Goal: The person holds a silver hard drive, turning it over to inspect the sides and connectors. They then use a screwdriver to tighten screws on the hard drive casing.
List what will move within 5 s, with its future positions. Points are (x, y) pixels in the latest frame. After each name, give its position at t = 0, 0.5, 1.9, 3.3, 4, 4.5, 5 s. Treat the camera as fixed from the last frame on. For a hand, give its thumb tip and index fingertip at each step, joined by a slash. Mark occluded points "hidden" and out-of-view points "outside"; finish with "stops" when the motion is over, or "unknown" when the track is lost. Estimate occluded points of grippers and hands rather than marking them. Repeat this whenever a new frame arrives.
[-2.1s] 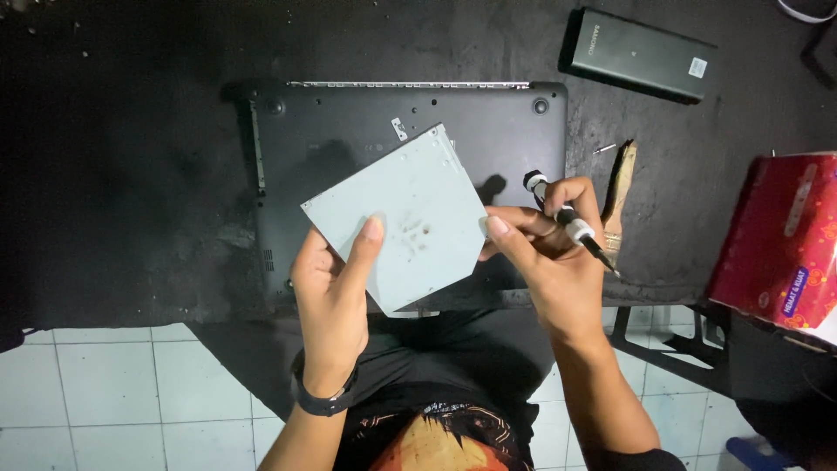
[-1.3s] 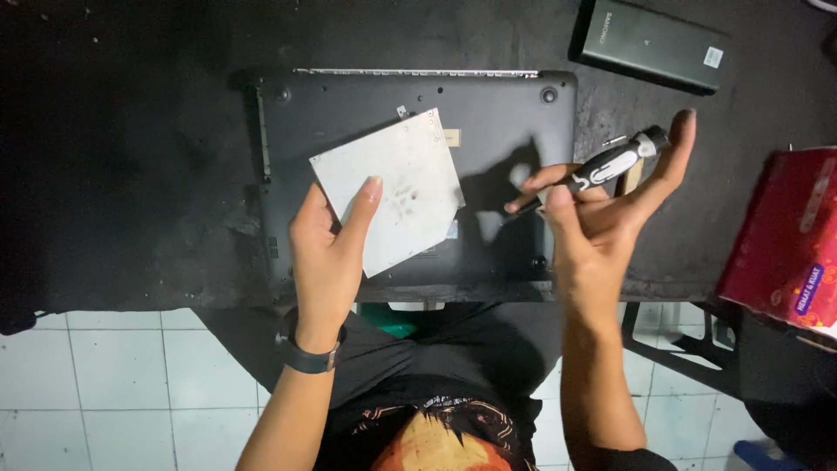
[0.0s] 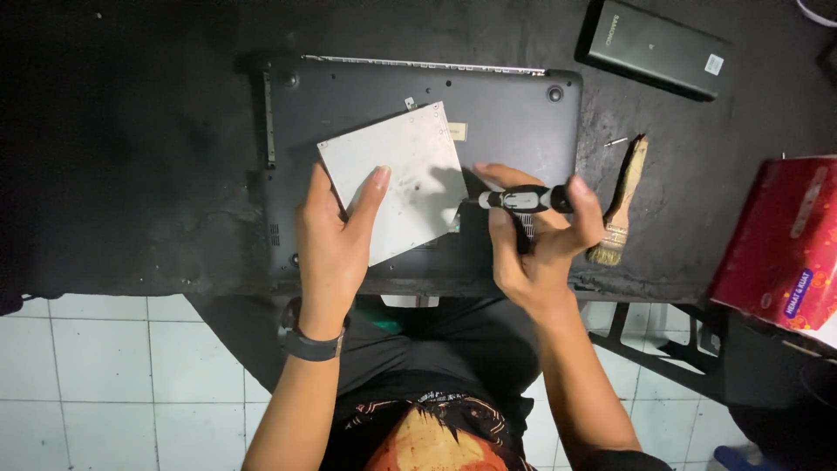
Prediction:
flat silver drive: (396, 182) (396, 182) (399, 186) (399, 185) (398, 183) (376, 205) (397, 196)
black and white screwdriver: (521, 199) (515, 208) (514, 214) (524, 209) (517, 204) (615, 208) outside
left hand: (386, 168)/(361, 161) (387, 172)/(358, 159) (391, 170)/(365, 157) (397, 168)/(364, 153) (394, 169)/(361, 150) (350, 200)/(345, 180) (371, 183)/(372, 166)
right hand: (487, 201)/(569, 177) (469, 212)/(560, 197) (486, 217)/(555, 207) (483, 208)/(562, 205) (483, 202)/(563, 194) (575, 193)/(722, 210) outside

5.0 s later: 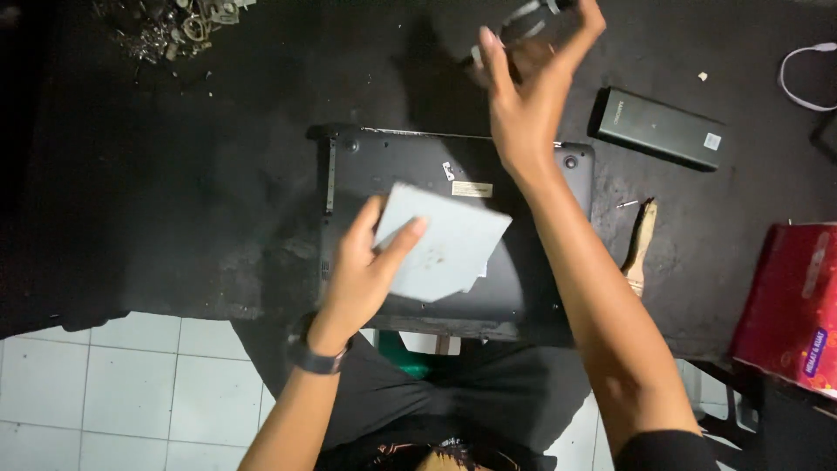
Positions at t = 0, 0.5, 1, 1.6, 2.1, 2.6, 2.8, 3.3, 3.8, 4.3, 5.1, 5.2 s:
flat silver drive: (438, 241) (442, 213) (458, 224) (432, 259) (433, 229) (433, 230) (434, 230) (434, 235) (429, 237) stops
black and white screwdriver: (518, 26) (501, 17) (616, 11) (533, 6) (504, 19) (497, 21) (499, 19) (506, 73) (469, 128) (465, 128) (464, 136) (464, 137)
left hand: (419, 229)/(418, 216) (426, 200)/(406, 161) (439, 212)/(434, 176) (408, 246)/(399, 203) (413, 214)/(407, 179) (413, 214)/(406, 178) (415, 213)/(406, 178) (405, 210)/(398, 187) (401, 207)/(397, 192) (402, 210)/(395, 194) (403, 210)/(388, 181) (402, 209)/(387, 180)
right hand: (488, 31)/(560, 2) (469, 28)/outside outside/(669, 4) (504, 7)/outside (473, 26)/outside (460, 34)/outside (463, 30)/outside (466, 84)/(565, 20) (438, 140)/(509, 87) (431, 145)/(504, 88) (430, 150)/(504, 100) (429, 153)/(503, 100)

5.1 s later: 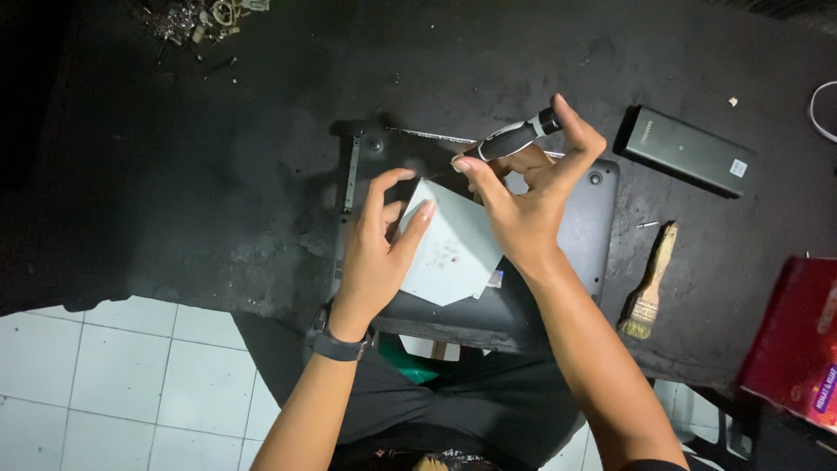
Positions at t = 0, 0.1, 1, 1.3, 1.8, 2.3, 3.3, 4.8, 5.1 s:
black and white screwdriver: (501, 143) (500, 143) (498, 143) (498, 142) (499, 143) (496, 147) (452, 179) stops
right hand: (462, 154)/(548, 109) (461, 156)/(546, 109) (459, 156)/(547, 107) (459, 154)/(546, 106) (459, 154)/(546, 108) (457, 162)/(544, 119) (428, 188)/(474, 158) (426, 191)/(473, 162) (428, 188)/(469, 165)

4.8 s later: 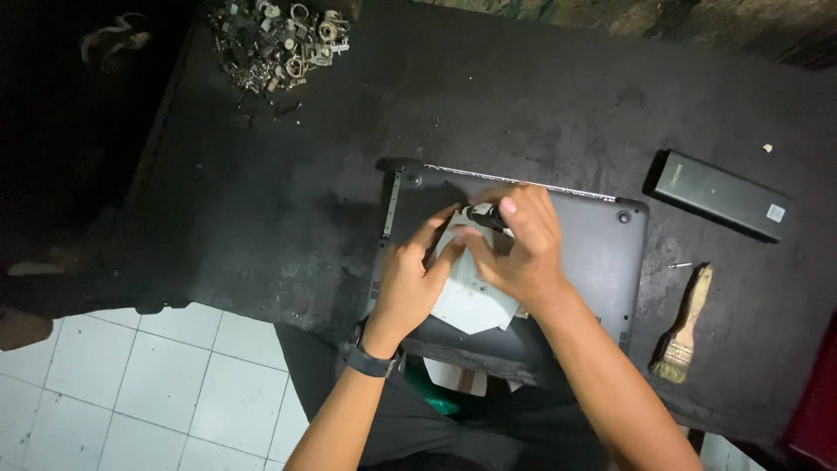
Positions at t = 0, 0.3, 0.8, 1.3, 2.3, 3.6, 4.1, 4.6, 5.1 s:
right hand: (459, 225)/(500, 202) (460, 223)/(497, 204) (471, 225)/(517, 206) (466, 221)/(506, 201) (461, 222)/(513, 198) (467, 223)/(510, 206) (466, 219)/(505, 201) (471, 217)/(508, 194) (463, 218)/(515, 196)

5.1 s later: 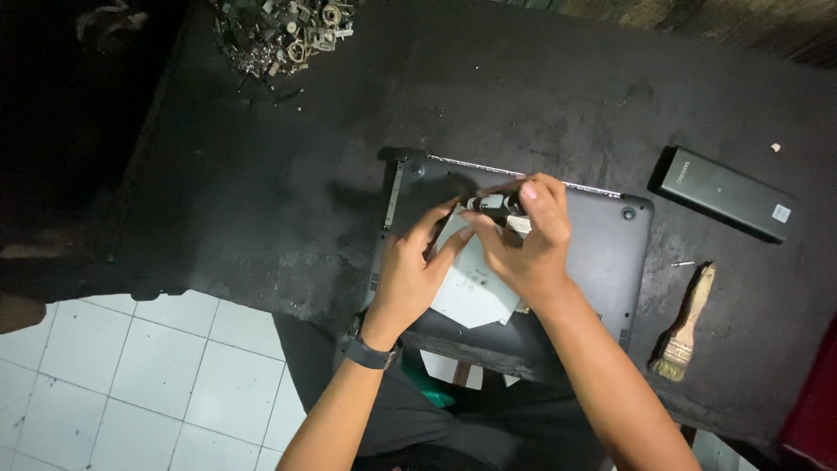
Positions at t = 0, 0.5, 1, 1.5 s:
flat silver drive: (475, 268) (483, 260) (525, 349) (539, 406)
black and white screwdriver: (493, 203) (645, 159) (668, 329) (687, 388)
left hand: (468, 235)/(456, 207) (455, 234)/(452, 196) (471, 345)/(468, 320) (513, 404)/(510, 388)
right hand: (469, 208)/(525, 185) (609, 162)/(729, 141) (601, 385)/(569, 344) (621, 434)/(583, 394)

